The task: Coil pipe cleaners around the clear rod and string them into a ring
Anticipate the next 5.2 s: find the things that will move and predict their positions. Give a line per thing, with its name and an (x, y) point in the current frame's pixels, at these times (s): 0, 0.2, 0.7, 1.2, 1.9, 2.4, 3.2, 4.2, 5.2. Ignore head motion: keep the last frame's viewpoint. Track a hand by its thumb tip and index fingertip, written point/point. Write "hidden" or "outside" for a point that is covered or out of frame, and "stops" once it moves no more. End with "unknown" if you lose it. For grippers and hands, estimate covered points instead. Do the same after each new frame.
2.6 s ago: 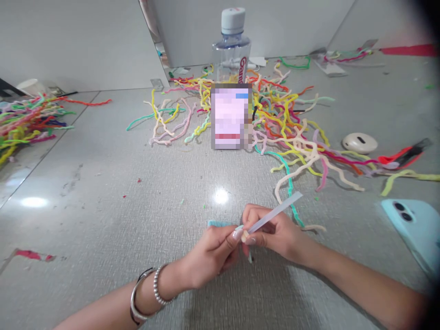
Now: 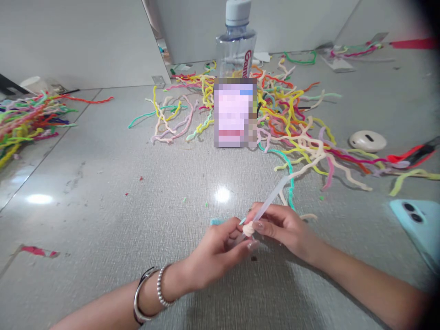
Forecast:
clear plastic rod: (266, 204) (268, 205) (263, 208) (271, 220) (268, 214) (271, 211) (273, 217) (270, 218) (272, 221)
cream pipe cleaner: (249, 229) (248, 228) (245, 225) (245, 235) (247, 231) (249, 226) (248, 235) (244, 236) (243, 242)
left hand: (258, 244)/(240, 248) (251, 232)/(244, 251) (244, 223)/(232, 246) (242, 227)/(222, 251) (250, 240)/(246, 238) (247, 231)/(240, 252) (252, 238)/(238, 262) (248, 237)/(227, 262) (247, 245)/(229, 261)
right hand: (253, 224)/(248, 227) (253, 224)/(248, 229) (246, 231)/(240, 220) (251, 239)/(244, 232) (248, 227)/(251, 232) (259, 215)/(252, 228) (259, 231)/(237, 235) (253, 234)/(235, 238) (248, 242)/(239, 240)

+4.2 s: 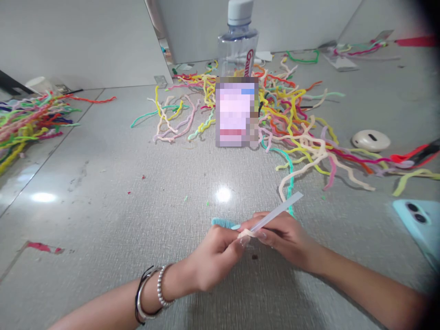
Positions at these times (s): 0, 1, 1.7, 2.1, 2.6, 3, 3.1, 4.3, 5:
clear plastic rod: (271, 216) (273, 220) (274, 202) (276, 204) (267, 196) (268, 195) (268, 194) (274, 194) (289, 215)
cream pipe cleaner: (245, 235) (244, 240) (250, 223) (252, 222) (246, 215) (248, 215) (248, 215) (248, 217) (253, 235)
left hand: (249, 235)/(228, 260) (248, 243)/(230, 259) (249, 232)/(244, 231) (247, 226)/(247, 235) (241, 218)/(242, 226) (247, 221)/(246, 224) (247, 221)/(246, 225) (242, 219)/(248, 233) (245, 232)/(249, 256)
right hand: (254, 232)/(236, 237) (249, 240)/(240, 239) (253, 218)/(249, 222) (260, 214)/(246, 224) (252, 215)/(254, 218) (258, 217)/(259, 220) (259, 217)/(261, 222) (258, 221)/(258, 227) (261, 236)/(250, 232)

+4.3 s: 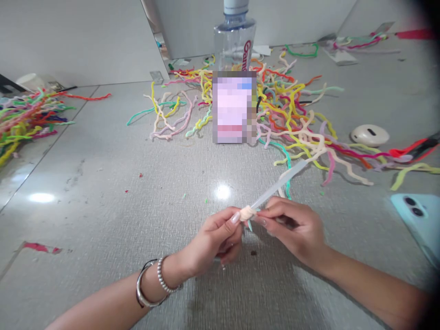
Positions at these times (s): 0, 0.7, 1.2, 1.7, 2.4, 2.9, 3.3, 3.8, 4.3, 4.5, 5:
clear plastic rod: (272, 190) (288, 210) (274, 196) (282, 198) (274, 200) (272, 204) (276, 207) (281, 206) (280, 208) (278, 209) (284, 223)
cream pipe cleaner: (247, 214) (252, 231) (254, 218) (255, 217) (255, 224) (254, 228) (253, 228) (253, 228) (255, 230) (254, 230) (251, 239)
left hand: (240, 215)/(246, 229) (244, 228)/(247, 252) (254, 231)/(251, 232) (245, 218)/(248, 239) (249, 228)/(256, 250) (254, 235)/(245, 261) (252, 234)/(238, 258) (251, 235)/(243, 257) (256, 240)/(242, 268) (255, 240)/(241, 265) (256, 237)/(236, 260)
right hand: (256, 217)/(257, 224) (260, 232)/(249, 228) (257, 212)/(255, 216) (268, 214)/(250, 211) (262, 214)/(258, 217) (257, 215)/(260, 223) (260, 218)/(258, 226) (262, 217)/(256, 224) (259, 218)/(261, 228) (261, 218)/(259, 227) (265, 237)/(248, 238)

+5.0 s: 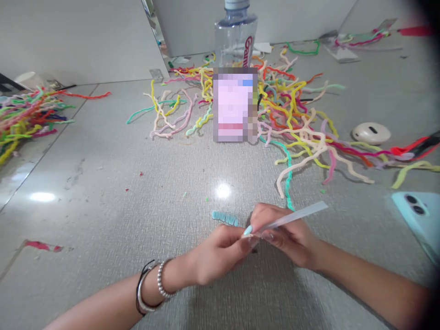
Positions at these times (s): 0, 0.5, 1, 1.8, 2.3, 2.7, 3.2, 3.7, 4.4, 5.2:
clear plastic rod: (285, 221) (279, 217) (278, 219) (280, 201) (280, 200) (288, 206) (265, 187) (279, 199) (288, 211) (282, 200)
cream pipe cleaner: (252, 237) (249, 236) (251, 241) (254, 225) (255, 223) (256, 227) (247, 212) (255, 226) (257, 238) (260, 221)
left hand: (257, 235)/(237, 258) (252, 238)/(234, 261) (254, 242)/(233, 260) (260, 234)/(253, 230) (258, 227)/(252, 234) (253, 227)/(256, 247) (239, 212)/(244, 232) (247, 225)/(255, 246) (252, 233)/(254, 258) (253, 230)/(253, 245)
right hand: (265, 235)/(249, 235) (257, 234)/(249, 234) (258, 240)/(243, 241) (260, 218)/(263, 226) (262, 216)/(262, 224) (263, 220)/(264, 229) (256, 218)/(261, 215) (266, 221)/(251, 215) (275, 237)/(265, 235) (273, 207)/(265, 217)

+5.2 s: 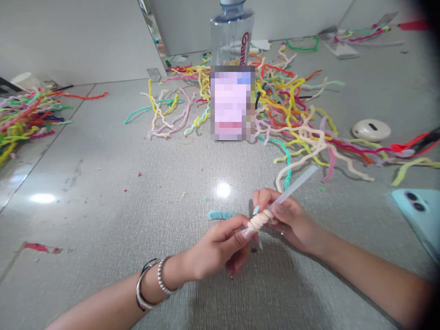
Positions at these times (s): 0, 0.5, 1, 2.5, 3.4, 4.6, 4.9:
clear plastic rod: (281, 199) (279, 196) (285, 201) (287, 200) (271, 187) (269, 187) (264, 186)
cream pipe cleaner: (259, 221) (256, 220) (255, 226) (256, 221) (250, 208) stops
left hand: (252, 230)/(253, 245) (254, 231)/(252, 243) (256, 235)/(253, 245) (248, 224)/(256, 236) (239, 213)/(245, 228) (239, 211)/(240, 231) (238, 209)/(240, 227)
right hand: (272, 206)/(264, 216) (265, 211)/(267, 213) (261, 224)/(267, 221) (263, 221)/(267, 218) (260, 203)/(256, 203) (253, 208)/(244, 200) (255, 204)/(245, 200)

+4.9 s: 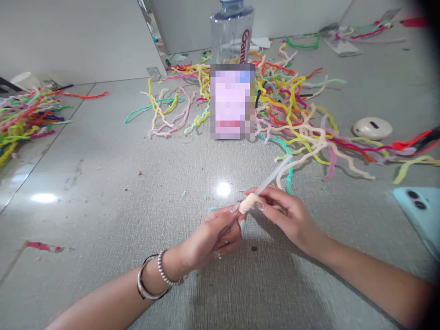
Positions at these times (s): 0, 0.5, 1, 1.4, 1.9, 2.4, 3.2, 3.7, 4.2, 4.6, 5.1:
clear plastic rod: (265, 184) (267, 184) (262, 186) (267, 190) (270, 187) (273, 190) (278, 192) (276, 188) (277, 192) (274, 192) (267, 184)
cream pipe cleaner: (248, 204) (250, 203) (253, 208) (255, 218) (255, 210) (257, 214) (257, 211) (254, 209) (250, 212) (248, 215) (249, 207)
left hand: (238, 208)/(241, 225) (240, 208)/(242, 226) (245, 217)/(246, 238) (247, 224)/(245, 246) (250, 221)/(249, 226) (246, 219)/(247, 241) (249, 223)/(250, 232) (248, 223)/(248, 228) (248, 222)/(249, 229) (249, 222)/(248, 233) (244, 213)/(255, 236)
right hand: (256, 203)/(245, 199) (269, 193)/(269, 209) (264, 194)/(262, 201) (264, 206)/(249, 206) (264, 198)/(255, 202) (267, 202)/(255, 202) (272, 196)/(265, 205) (265, 201)/(256, 201) (258, 207)/(252, 210) (255, 209)/(243, 210) (259, 200)/(243, 199)

